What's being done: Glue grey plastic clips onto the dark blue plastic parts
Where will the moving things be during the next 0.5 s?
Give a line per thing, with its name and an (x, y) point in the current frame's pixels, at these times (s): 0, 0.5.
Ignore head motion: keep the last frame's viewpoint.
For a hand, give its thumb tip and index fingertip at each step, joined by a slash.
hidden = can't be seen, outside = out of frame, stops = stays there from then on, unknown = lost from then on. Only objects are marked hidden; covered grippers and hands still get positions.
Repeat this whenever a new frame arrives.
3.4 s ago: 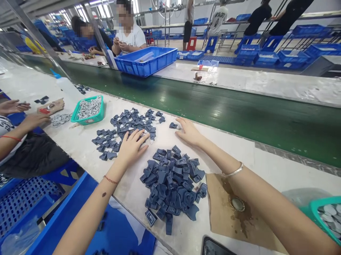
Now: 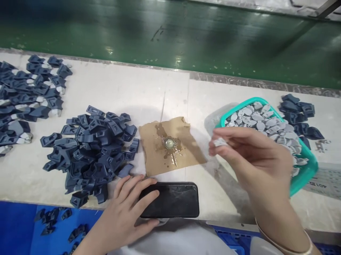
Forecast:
small grey plastic clip: (219, 142) (193, 141)
left hand: (156, 209)/(157, 194) (155, 209)/(157, 183)
right hand: (209, 146)/(214, 134) (191, 145)/(188, 137)

